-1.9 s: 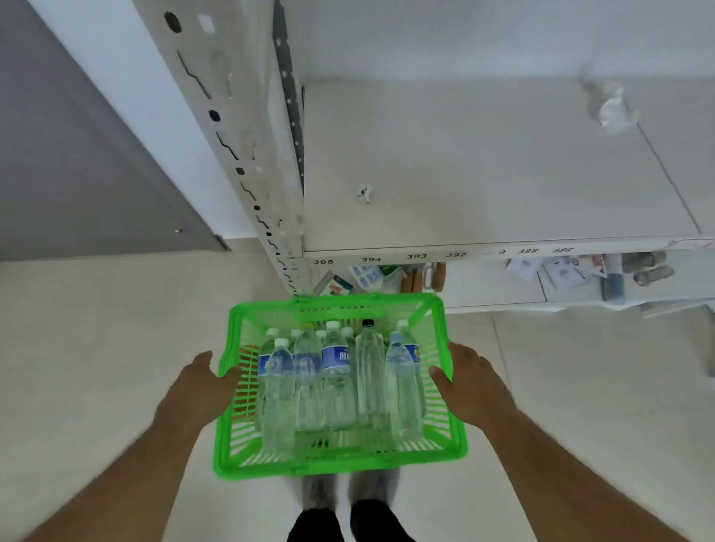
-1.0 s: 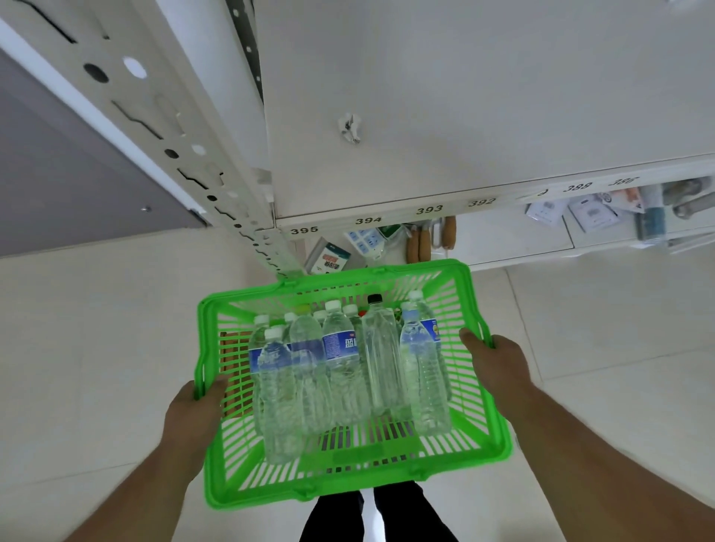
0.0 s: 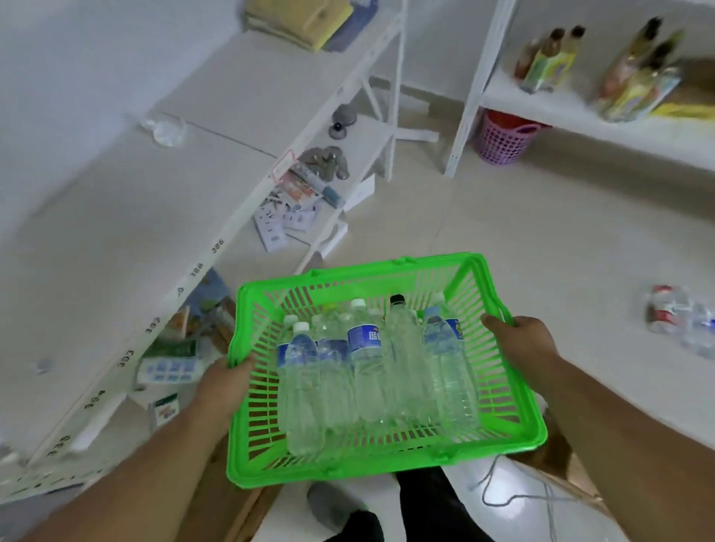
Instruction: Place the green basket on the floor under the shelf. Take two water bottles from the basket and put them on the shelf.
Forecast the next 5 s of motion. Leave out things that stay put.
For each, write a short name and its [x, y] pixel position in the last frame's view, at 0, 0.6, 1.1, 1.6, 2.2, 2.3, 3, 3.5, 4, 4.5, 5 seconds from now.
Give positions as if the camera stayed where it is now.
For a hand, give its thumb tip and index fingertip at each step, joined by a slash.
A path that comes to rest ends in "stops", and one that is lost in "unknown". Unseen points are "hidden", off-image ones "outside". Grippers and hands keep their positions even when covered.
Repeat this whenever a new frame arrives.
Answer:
green plastic basket: [380, 371] [520, 260] [544, 185] [563, 146] [536, 145] [529, 149] [506, 186] [505, 186] [507, 175] stops
clear bottle with white cap: [304, 390] [448, 252] [481, 172] [512, 133] [495, 137] [492, 142] [477, 180] [476, 181] [473, 184] [467, 192] [465, 191]
clear bottle with green cap: [334, 369] [480, 249] [508, 175] [534, 137] [513, 138] [509, 143] [490, 181] [488, 182] [485, 186] [483, 186] [479, 189]
blue-label water bottle: [369, 362] [509, 256] [532, 184] [554, 144] [530, 142] [525, 147] [502, 184] [500, 186] [500, 178] stops
clear bottle with black cap: [408, 360] [540, 272] [558, 206] [572, 166] [546, 160] [540, 165] [513, 199] [512, 201] [514, 194] stops
left hand: [255, 353]/[253, 365] [417, 215]/[411, 225] [463, 141]/[458, 151] [495, 108]/[487, 117] [481, 117]/[473, 126] [478, 124]/[472, 131] [466, 165]/[461, 170] [463, 169]/[454, 173] [479, 185]/[465, 182] [474, 195]/[461, 197] [472, 192]/[460, 195]
right hand: [483, 315]/[498, 344] [640, 247]/[648, 273] [647, 188]/[647, 214] [646, 153]/[645, 173] [601, 153]/[601, 164] [592, 159]/[593, 169] [551, 196]/[554, 200] [551, 196]/[558, 202] [499, 179]/[505, 186] [481, 182]/[485, 184] [473, 178]/[483, 188]

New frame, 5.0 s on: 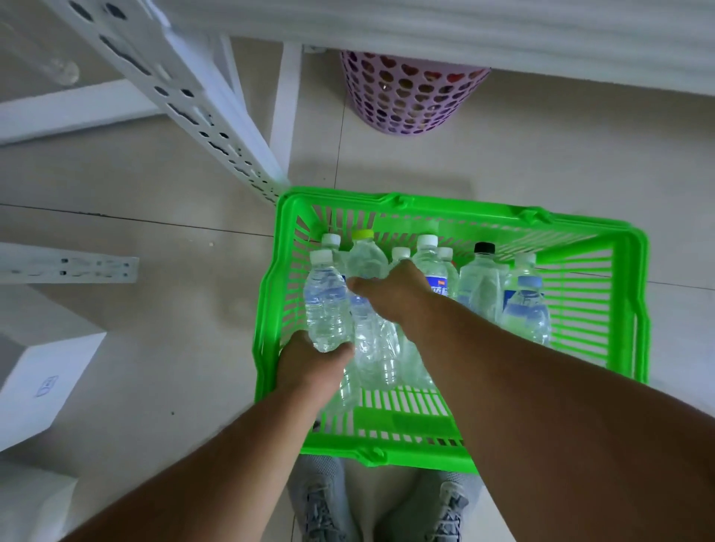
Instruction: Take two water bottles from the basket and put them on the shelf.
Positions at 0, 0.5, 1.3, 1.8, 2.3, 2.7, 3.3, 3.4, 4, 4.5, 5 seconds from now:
clear bottle with white cap: [332, 327] [353, 336] hidden hidden hidden hidden hidden hidden hidden hidden hidden
clear bottle with green cap: [372, 311] [626, 313] hidden hidden hidden hidden hidden hidden hidden hidden hidden
left hand: [352, 341]/[321, 340] [405, 416]/[357, 383] unknown
right hand: [345, 278]/[385, 281] [610, 245]/[656, 242] unknown

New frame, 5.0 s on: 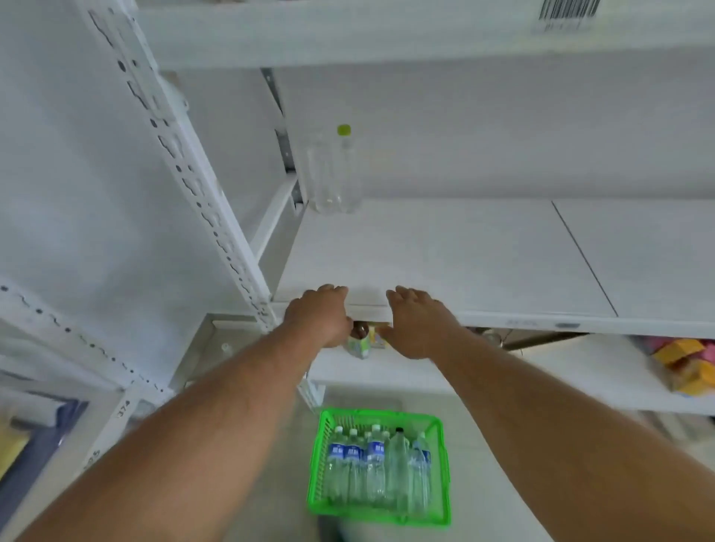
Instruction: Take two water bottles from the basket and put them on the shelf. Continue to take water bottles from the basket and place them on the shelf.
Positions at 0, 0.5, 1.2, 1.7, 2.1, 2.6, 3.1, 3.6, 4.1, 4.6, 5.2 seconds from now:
blue-label water bottle: [377, 460] [377, 460] [377, 460] [377, 460] [373, 459] [373, 459] [363, 453] [327, 425] [270, 411] [281, 407] [361, 325]
clear bottle with black cap: [398, 467] [398, 467] [398, 467] [398, 467] [398, 467] [393, 466] [383, 460] [367, 423] [348, 378] [371, 353] [433, 285]
left hand: [348, 315]/[344, 283] [372, 431]/[360, 405] [369, 464]/[358, 453] [381, 471]/[368, 463] [376, 471]/[361, 464] [381, 469]/[364, 471] [370, 467]/[365, 465] [336, 450]/[330, 432] [291, 444]/[284, 410] [310, 435]/[291, 386] [376, 354]/[356, 329]
right hand: [376, 322]/[392, 294] [404, 427]/[416, 400] [395, 452]/[406, 452] [397, 459]/[400, 457] [395, 446]/[402, 456] [382, 447]/[395, 455] [373, 443]/[381, 449] [354, 411]/[361, 405] [324, 368]/[337, 354] [344, 342]/[368, 311] [419, 269]/[430, 253]

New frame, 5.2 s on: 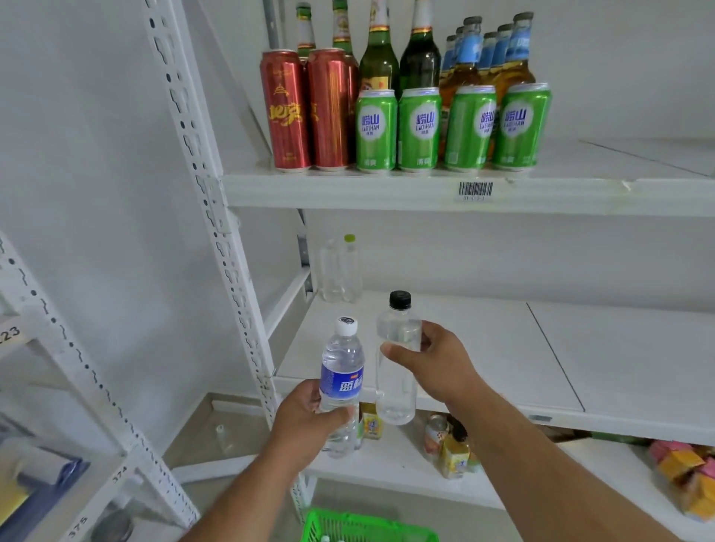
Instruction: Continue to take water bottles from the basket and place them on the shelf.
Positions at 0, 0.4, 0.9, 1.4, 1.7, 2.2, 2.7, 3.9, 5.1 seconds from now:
blue-label water bottle: [341, 387] [328, 346] [320, 304] [322, 284] [325, 278] stops
clear bottle with black cap: [398, 359] [376, 318] [354, 289] [348, 282] stops
left hand: [352, 414]/[339, 393] [340, 365]/[327, 349] [327, 323]/[317, 310] [330, 300]/[321, 294] [334, 293]/[324, 286] [332, 298]/[318, 285] [325, 326]/[318, 302] [345, 533]/[339, 498] outside
right hand: [385, 345]/[395, 334] [365, 307]/[373, 299] [344, 283]/[353, 276] [337, 274]/[352, 272] [337, 277]/[352, 273] [341, 288]/[362, 280] [340, 318]/[355, 301] [394, 532]/[412, 499] outside

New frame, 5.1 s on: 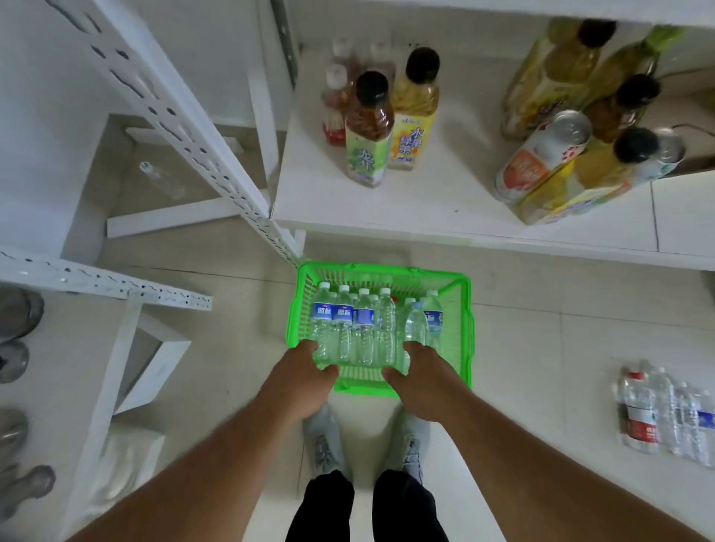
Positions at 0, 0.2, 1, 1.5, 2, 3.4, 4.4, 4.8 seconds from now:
left hand: [334, 365]/[315, 343] [345, 359]/[328, 339] [370, 334]/[357, 323] [371, 332]/[354, 325] [372, 339]/[368, 337] unknown
right hand: [385, 365]/[407, 342] [379, 354]/[400, 336] [384, 315]/[390, 318] [368, 307]/[384, 313] [377, 307]/[390, 306] unknown

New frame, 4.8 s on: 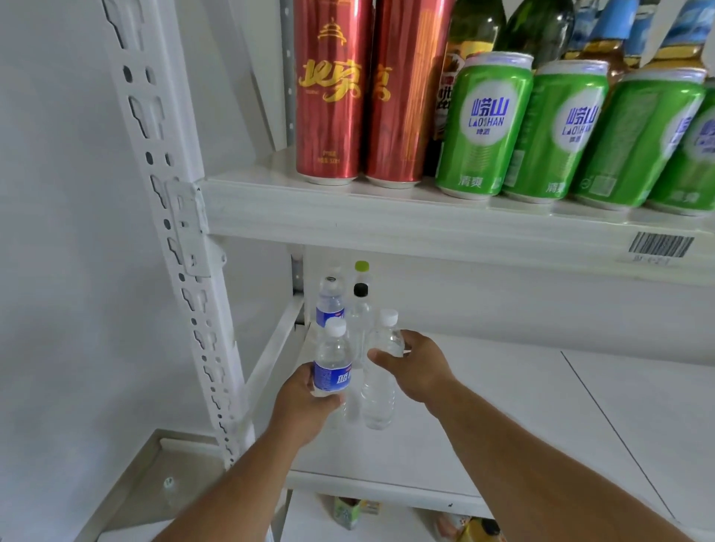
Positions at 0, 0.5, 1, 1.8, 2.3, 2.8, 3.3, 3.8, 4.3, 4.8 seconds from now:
blue-label water bottle: [331, 378] [326, 347] [329, 339] [330, 338] [330, 338] [330, 338] [330, 338] [330, 338] hidden hidden
clear ribbed bottle with white cap: [382, 369] [364, 352] [360, 346] [360, 343] [360, 343] [360, 343] [360, 343] [360, 343] hidden hidden
left hand: [345, 400]/[329, 370] [338, 366]/[327, 343] [338, 356]/[328, 334] [334, 399]/[317, 361] [331, 477]/[326, 420] outside/[348, 524] outside outside outside outside
right hand: [370, 349]/[384, 338] [354, 336]/[370, 324] [350, 329]/[363, 319] [361, 378]/[385, 360] [355, 458]/[378, 421] outside/[425, 521] outside outside outside outside

